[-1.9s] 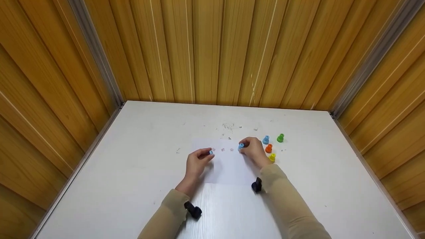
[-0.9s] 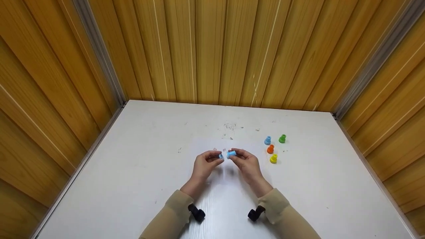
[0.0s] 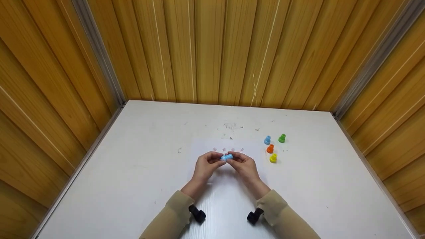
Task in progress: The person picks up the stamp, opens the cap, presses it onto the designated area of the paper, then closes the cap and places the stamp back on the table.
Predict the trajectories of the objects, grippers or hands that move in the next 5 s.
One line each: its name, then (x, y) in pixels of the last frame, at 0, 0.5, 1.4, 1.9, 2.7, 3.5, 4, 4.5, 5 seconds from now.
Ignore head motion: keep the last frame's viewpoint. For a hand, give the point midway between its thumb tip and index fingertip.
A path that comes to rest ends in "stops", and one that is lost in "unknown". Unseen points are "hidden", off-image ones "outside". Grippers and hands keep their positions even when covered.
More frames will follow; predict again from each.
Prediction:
light blue stamp: (228, 157) (229, 156) (230, 157) (238, 153) (275, 164) (277, 169) stops
left hand: (228, 161) (228, 160) (213, 163) unknown
right hand: (231, 159) (232, 158) (234, 157) (242, 154) (279, 166) (280, 171) (291, 147) (291, 136) (287, 138)

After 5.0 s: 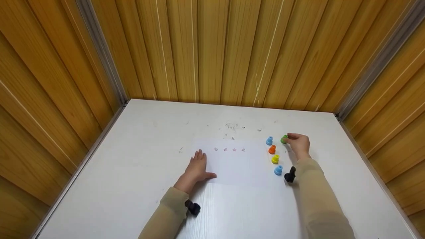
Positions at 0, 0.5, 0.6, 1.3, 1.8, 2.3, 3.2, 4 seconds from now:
green stamp: (284, 139) (284, 139) (284, 139) (287, 133) (278, 137) (257, 146) (237, 156) (234, 158)
right hand: (290, 139) (289, 140) (289, 139) (293, 133) (285, 136) (262, 147) (243, 157) (239, 159)

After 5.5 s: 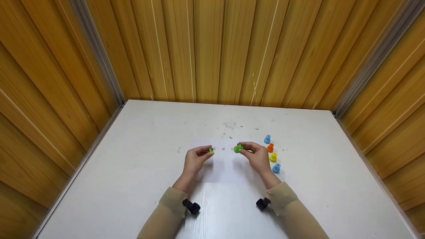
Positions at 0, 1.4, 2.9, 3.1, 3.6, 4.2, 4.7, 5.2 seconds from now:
green stamp: (238, 148) (230, 155) (230, 156) (230, 156) (230, 155) (236, 142) (230, 152) (228, 155)
green stamp cap: (211, 150) (207, 151) (207, 150) (207, 150) (207, 151) (210, 150) (218, 154) (221, 156)
left hand: (216, 152) (212, 153) (211, 153) (211, 153) (212, 153) (214, 152) (223, 156) (227, 158)
right hand: (242, 149) (233, 158) (233, 159) (233, 159) (233, 159) (238, 144) (233, 153) (231, 157)

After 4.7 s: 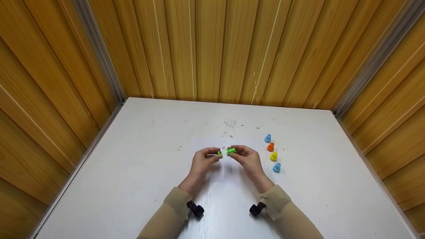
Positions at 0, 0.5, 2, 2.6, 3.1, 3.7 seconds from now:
green stamp: (231, 151) (229, 154) (230, 159) (272, 163) (281, 175) (281, 177)
left hand: (224, 155) (227, 157) (214, 165) stops
right hand: (234, 152) (231, 156) (234, 160) (275, 165) (284, 177) (283, 181)

